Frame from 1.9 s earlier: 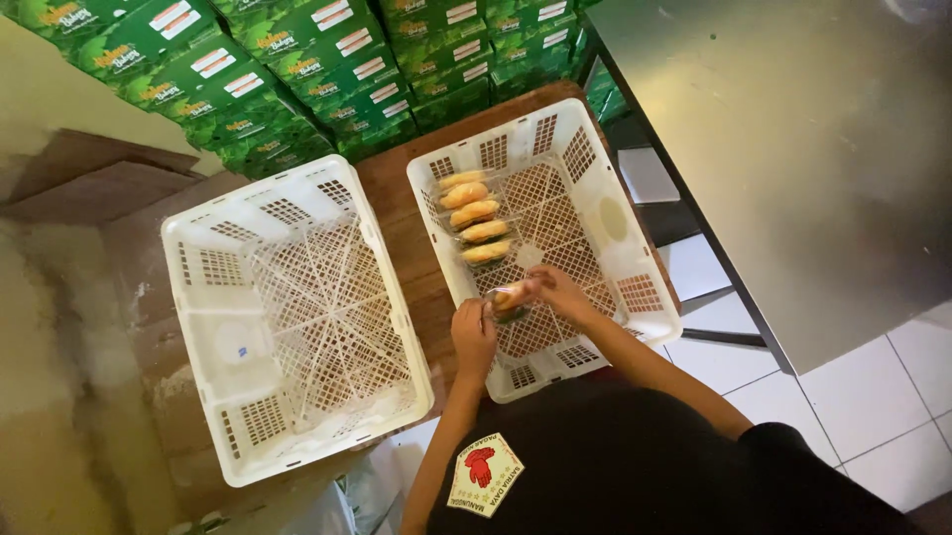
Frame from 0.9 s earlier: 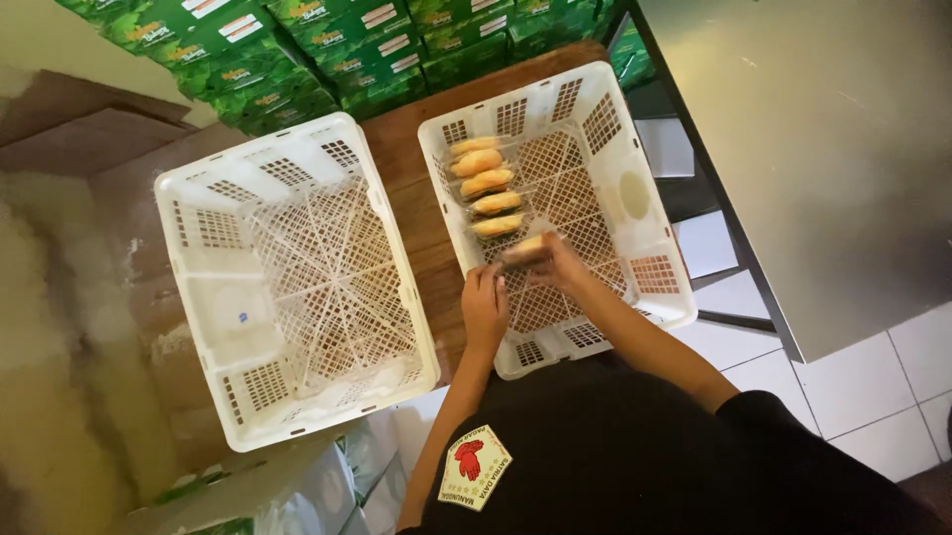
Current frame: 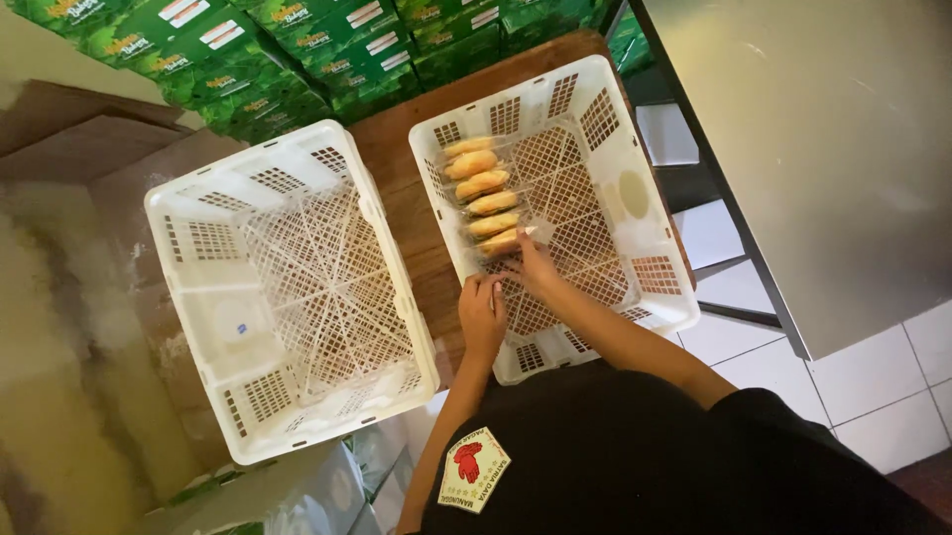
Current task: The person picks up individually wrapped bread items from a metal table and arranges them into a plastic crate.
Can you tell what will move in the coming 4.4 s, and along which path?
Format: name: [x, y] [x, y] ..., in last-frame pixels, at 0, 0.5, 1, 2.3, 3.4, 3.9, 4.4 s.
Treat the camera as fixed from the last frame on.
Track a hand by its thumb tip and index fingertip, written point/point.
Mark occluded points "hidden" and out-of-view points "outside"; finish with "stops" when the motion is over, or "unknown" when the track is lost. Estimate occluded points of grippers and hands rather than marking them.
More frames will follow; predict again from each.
wrapped bread bun: hidden hidden hidden hidden [944, 92] [944, 92] [924, 100]
left hand: [498, 284]/[501, 276] [498, 285]/[497, 280] [500, 285]/[501, 280] [512, 286]/[510, 284] [489, 281]/[465, 262] [478, 281]/[447, 265] [478, 280]/[450, 265]
right hand: [523, 228]/[517, 240] [505, 234]/[496, 240] [515, 256]/[513, 256] [529, 298]/[527, 286] [775, 163]/[766, 158] [946, 89]/outside [893, 101]/[946, 103]

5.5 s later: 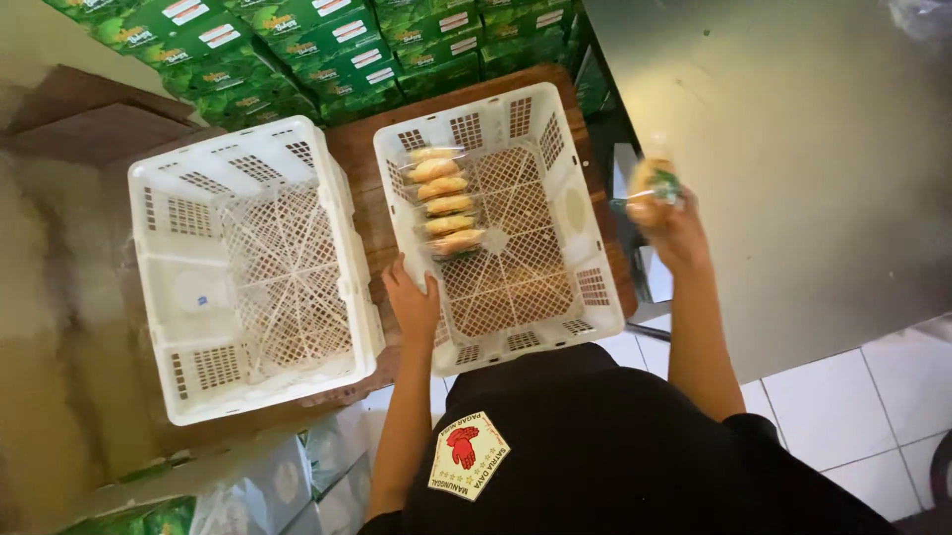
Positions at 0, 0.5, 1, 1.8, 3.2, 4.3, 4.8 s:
wrapped bread bun: [653, 190] [461, 266] [469, 264] stops
left hand: [428, 273]/[400, 252] [436, 282]/[429, 267] [434, 279]/[434, 271] [432, 281]/[427, 268] [428, 276]/[423, 266] [429, 276]/[429, 264] [467, 274]/[449, 244]
right hand: [656, 201]/[670, 182] [462, 292]/[477, 254] [492, 261]/[489, 251] [492, 252]/[501, 235] [449, 177]/[441, 168] [559, 237]/[552, 225] [548, 267]/[547, 241]

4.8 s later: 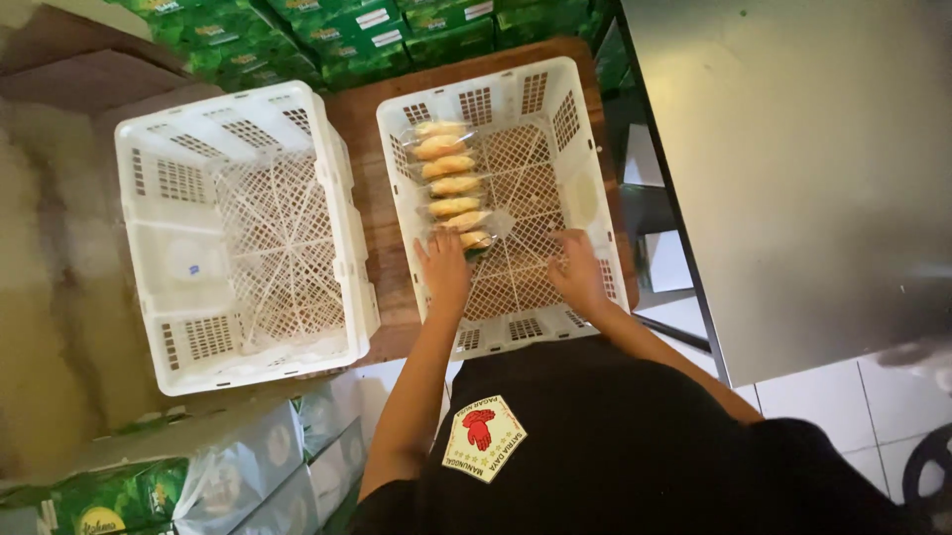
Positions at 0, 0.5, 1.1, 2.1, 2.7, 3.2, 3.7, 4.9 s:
wrapped bread bun: hidden hidden hidden [822, 144] [822, 144] [824, 140] [769, 102] [512, 241]
left hand: [469, 260]/[451, 228] [454, 250]/[456, 224] [435, 267]/[400, 230] [434, 266]/[398, 228] [432, 264]/[400, 229] [426, 268]/[395, 232] [447, 264]/[408, 232] [467, 242]/[475, 240]
right hand: [553, 260]/[554, 233] [488, 263]/[491, 228] [500, 237]/[486, 224] [488, 136]/[468, 147] [729, 147]/[719, 134] [829, 165]/[820, 177] [808, 122]/[804, 133] [549, 216]/[540, 205]

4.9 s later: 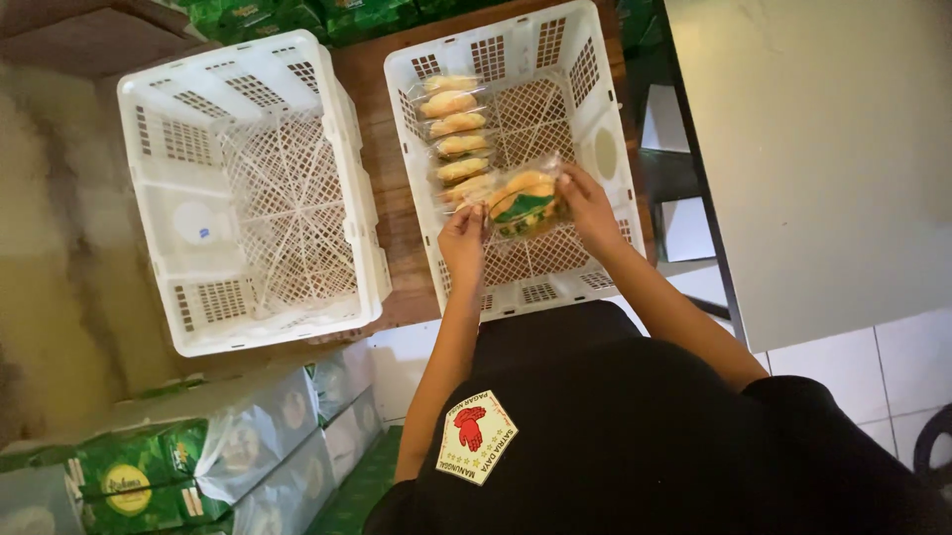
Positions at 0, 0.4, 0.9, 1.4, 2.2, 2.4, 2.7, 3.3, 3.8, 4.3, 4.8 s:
wrapped bread bun: [524, 205] [492, 214] [475, 220] [494, 234] [478, 231] stops
left hand: [477, 207]/[484, 205] [454, 209]/[452, 202] [439, 220]/[445, 218] [442, 236]/[438, 228] [442, 240]/[442, 234] [442, 240]/[443, 234] [447, 223]/[445, 208] [438, 198]/[437, 203] [444, 186]/[438, 187] [432, 173]/[432, 176] [426, 163]/[425, 151]
right hand: [563, 178]/[553, 168] [561, 180]/[546, 189] [501, 188]/[486, 191] [522, 220]/[520, 221] [505, 183]/[509, 173] [506, 183]/[510, 179] [497, 194]/[491, 172] [499, 190]/[507, 185] [493, 179]/[491, 169] [502, 159]/[505, 147] [492, 160]/[488, 148]

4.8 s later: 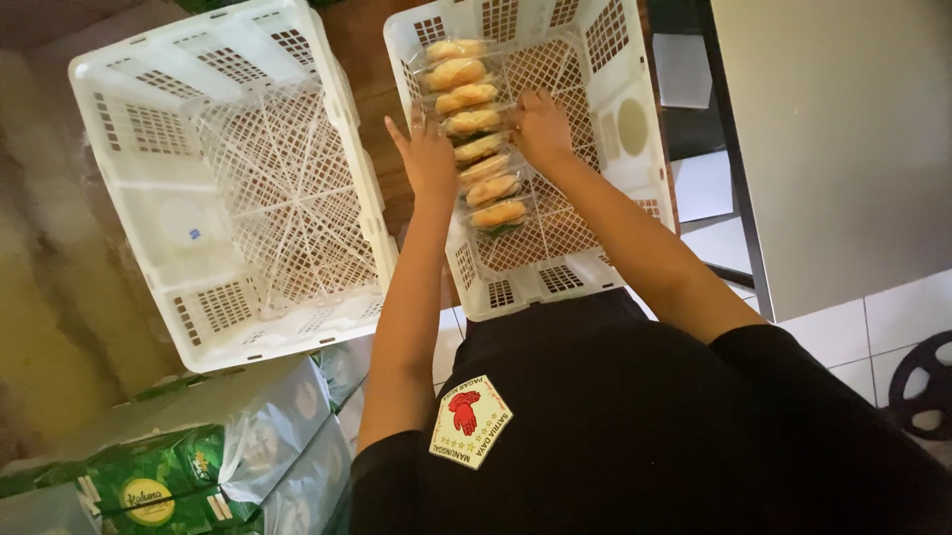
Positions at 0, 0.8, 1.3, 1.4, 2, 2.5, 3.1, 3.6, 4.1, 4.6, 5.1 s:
left hand: [438, 142]/[436, 129] [441, 119]/[434, 115] [427, 103]/[425, 108] [428, 98]/[425, 94] [429, 82]/[426, 80] [433, 81]/[427, 64] [431, 87]/[430, 77] [423, 73]/[417, 49] [441, 184]/[416, 149] [441, 186]/[418, 154] [441, 190]/[420, 156]
right hand: [510, 135]/[506, 122] [514, 109]/[512, 100] [506, 89]/[501, 76] [504, 85]/[504, 73] [496, 64]/[495, 53] [493, 54]/[484, 34] [503, 45]/[495, 30] [520, 275]/[506, 268] [494, 257]/[487, 240] [503, 240]/[504, 240] [537, 183]/[536, 173]

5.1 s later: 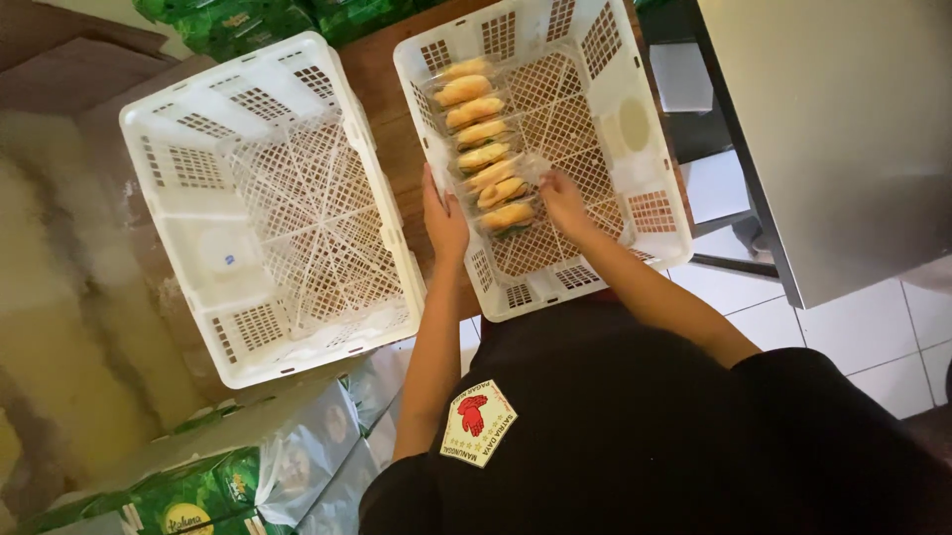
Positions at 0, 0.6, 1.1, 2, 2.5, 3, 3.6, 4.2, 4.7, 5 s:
left hand: [447, 193]/[426, 163] [479, 188]/[475, 185] [477, 192]/[471, 190] [458, 198]/[430, 185] [458, 201]/[432, 188] [458, 202]/[438, 191] stops
right hand: [540, 182]/[538, 174] [509, 177]/[509, 171] [547, 153]/[542, 151] [498, 228]/[490, 226] [536, 228]/[534, 223] [545, 171]/[532, 176] [523, 128]/[509, 143] [494, 70]/[471, 97] [504, 44]/[490, 61] [492, 66]/[487, 41]

